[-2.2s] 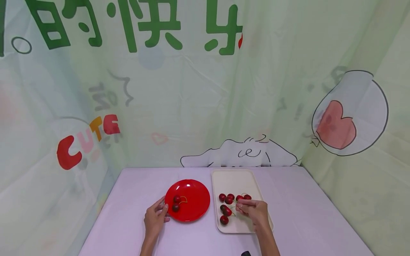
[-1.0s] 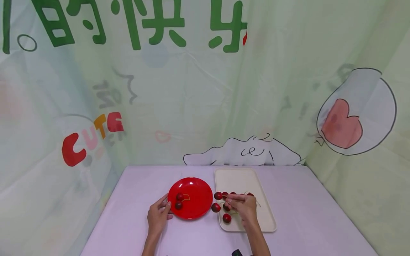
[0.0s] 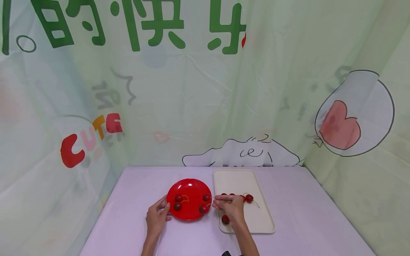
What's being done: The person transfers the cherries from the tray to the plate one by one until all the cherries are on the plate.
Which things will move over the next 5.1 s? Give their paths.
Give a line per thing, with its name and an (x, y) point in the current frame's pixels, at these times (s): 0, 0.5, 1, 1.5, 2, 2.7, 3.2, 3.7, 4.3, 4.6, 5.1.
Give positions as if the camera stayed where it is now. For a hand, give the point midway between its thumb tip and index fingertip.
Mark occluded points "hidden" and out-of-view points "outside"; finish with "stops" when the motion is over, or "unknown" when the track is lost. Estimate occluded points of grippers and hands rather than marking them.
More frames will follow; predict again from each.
pair of cherries joined by stems: (204, 203) (201, 203) (198, 204) (197, 204) (195, 203) (193, 204) (192, 204) (191, 204) (189, 203) stops
right hand: (225, 197) (221, 197) (219, 197) (216, 197) (214, 196) (212, 195) (211, 195) (209, 194) (208, 194) stops

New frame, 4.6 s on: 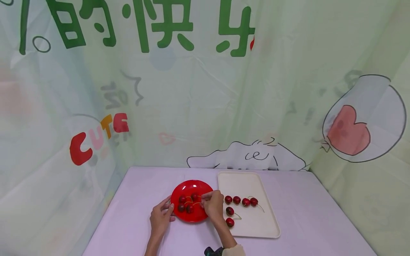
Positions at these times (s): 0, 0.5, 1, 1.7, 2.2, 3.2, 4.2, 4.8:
right hand: (211, 197) (210, 197) (210, 198) (215, 196) (225, 194) (249, 197) (254, 209) (250, 219)

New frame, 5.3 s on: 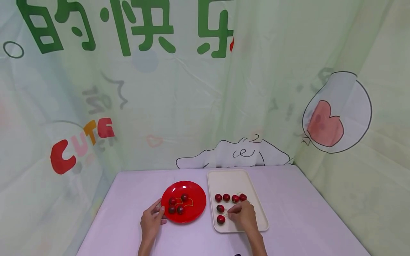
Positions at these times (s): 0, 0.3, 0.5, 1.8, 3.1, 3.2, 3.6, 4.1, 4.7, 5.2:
pair of cherries joined by stems: (221, 214) (221, 214) (221, 214) (220, 213) (218, 208) (218, 208) (217, 209) (216, 207) stops
right hand: (238, 213) (239, 210) (240, 209) (239, 206) (238, 205) (238, 205) (237, 205) (236, 203) stops

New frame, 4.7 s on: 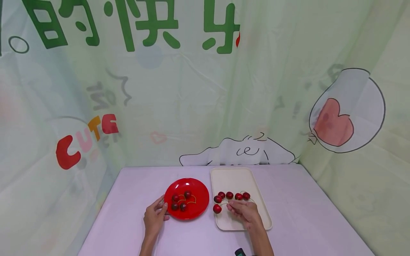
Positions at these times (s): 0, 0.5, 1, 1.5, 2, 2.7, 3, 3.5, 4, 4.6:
pair of cherries joined by stems: (218, 204) (216, 205) (214, 204) (211, 203) (208, 203) (203, 203) (201, 203) (199, 202) (197, 202) (195, 203)
right hand: (238, 201) (237, 201) (235, 202) (232, 199) (228, 199) (224, 199) (222, 199) (220, 198) (216, 197) (214, 197)

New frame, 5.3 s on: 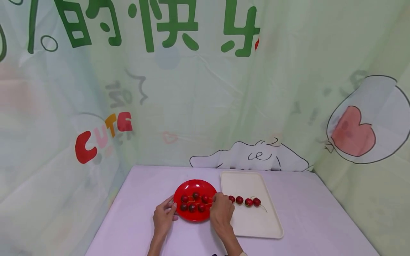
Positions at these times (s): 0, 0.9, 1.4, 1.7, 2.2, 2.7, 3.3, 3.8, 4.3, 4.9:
right hand: (223, 202) (227, 197) (239, 196) (248, 195) (260, 197) (274, 204) (278, 209) stops

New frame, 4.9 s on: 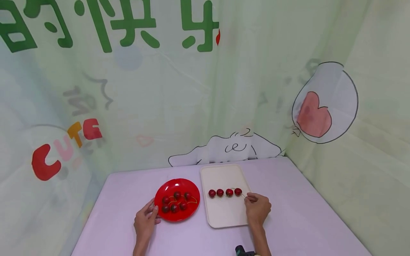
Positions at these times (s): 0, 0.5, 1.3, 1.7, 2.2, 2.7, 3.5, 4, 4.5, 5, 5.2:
single cherry with stem: (238, 192) (238, 192) (239, 191) (240, 191) (239, 190) (237, 189) (230, 186) (223, 186) (219, 185) (213, 184) (211, 184)
right hand: (257, 195) (257, 195) (258, 195) (257, 195) (256, 195) (255, 193) (247, 190) (241, 189) (237, 189) (230, 187) (229, 187)

